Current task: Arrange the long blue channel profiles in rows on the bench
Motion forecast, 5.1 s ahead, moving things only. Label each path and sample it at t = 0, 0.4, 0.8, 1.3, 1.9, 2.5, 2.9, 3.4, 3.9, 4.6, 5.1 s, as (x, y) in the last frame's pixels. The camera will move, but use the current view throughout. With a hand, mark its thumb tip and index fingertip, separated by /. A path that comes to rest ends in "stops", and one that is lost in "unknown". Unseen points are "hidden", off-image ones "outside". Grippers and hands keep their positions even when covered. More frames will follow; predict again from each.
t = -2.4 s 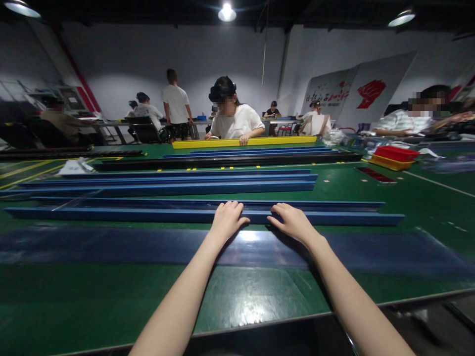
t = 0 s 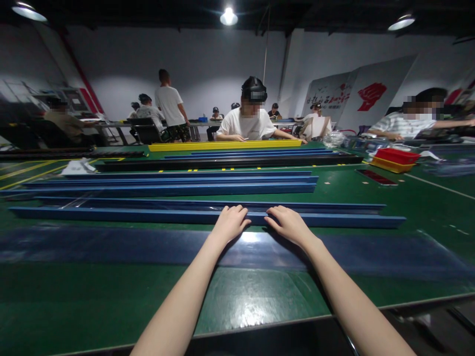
long blue channel profile: (209, 213) (211, 212) (208, 212) (226, 211) (229, 211) (230, 210) (236, 211) (246, 212) (244, 212) (249, 213) (249, 213)
right hand: (266, 218)/(266, 218) (265, 218)/(265, 218) (267, 216)/(267, 220) (284, 214)/(283, 217) (277, 214)/(282, 217) (268, 215)/(270, 216) (274, 214)/(275, 217) (284, 215)/(286, 216) (271, 217)/(274, 217) (278, 215)/(279, 218) (278, 217)/(279, 217)

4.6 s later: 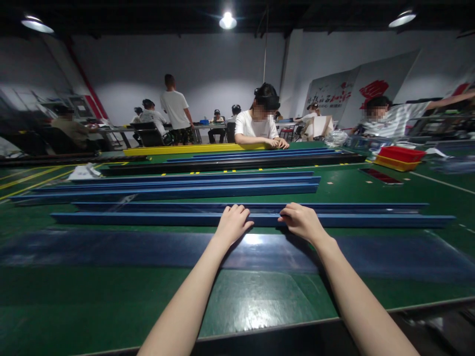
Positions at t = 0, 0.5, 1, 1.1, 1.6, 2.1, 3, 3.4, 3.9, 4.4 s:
right hand: (281, 217)/(281, 219) (280, 218)/(281, 218) (272, 221)/(271, 217) (273, 220)/(271, 216) unknown

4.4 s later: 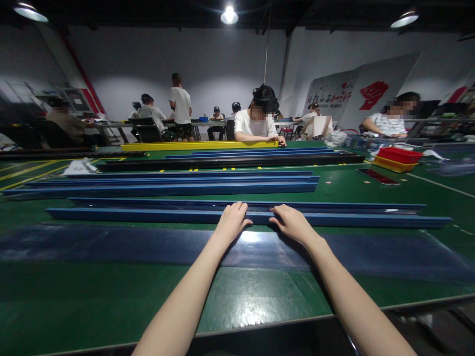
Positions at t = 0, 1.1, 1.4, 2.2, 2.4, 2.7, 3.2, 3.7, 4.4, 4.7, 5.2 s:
long blue channel profile: (249, 213) (248, 213) (248, 213) (249, 213) (248, 213) (249, 212) (263, 213) (265, 213) (263, 213) (269, 213) (278, 213)
right hand: (271, 218)/(270, 215) (271, 219)/(272, 218) (270, 219)/(271, 217) (270, 219)/(272, 217) (270, 217)/(273, 217) (271, 217)/(274, 217) (286, 217)/(289, 218) (279, 216)/(281, 216) (264, 216)/(266, 218) (269, 216)/(270, 218) (282, 216)/(282, 217)

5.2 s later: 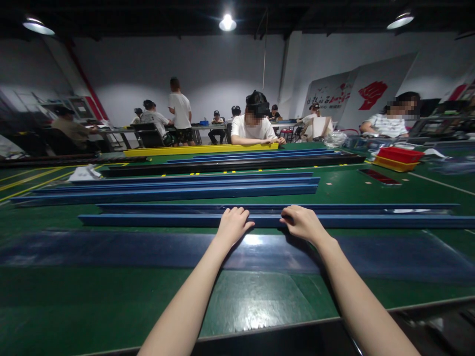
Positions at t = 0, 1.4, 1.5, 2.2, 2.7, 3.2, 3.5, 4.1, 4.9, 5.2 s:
long blue channel profile: (279, 216) (293, 216) stops
right hand: (283, 219)/(283, 220) (283, 220)/(285, 221) (282, 220)/(284, 220) (278, 221)/(276, 217) (277, 221)/(276, 216) stops

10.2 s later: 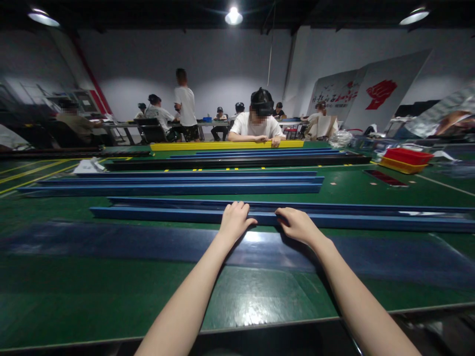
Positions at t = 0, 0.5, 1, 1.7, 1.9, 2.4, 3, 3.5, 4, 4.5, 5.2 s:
long blue channel profile: (297, 216) (296, 215) (297, 215) (297, 215) (297, 215) (297, 216) (295, 215) (304, 215) (316, 215) (315, 216) (324, 215)
right hand: (280, 220)/(275, 219) (280, 220)/(275, 219) (279, 220)/(274, 218) (279, 220)/(275, 218) (278, 220)/(274, 218) (269, 219)/(269, 218) (271, 217)/(272, 220) (280, 217)/(280, 220) (286, 217)/(286, 218) (269, 217)/(273, 219) (282, 216)/(283, 219)

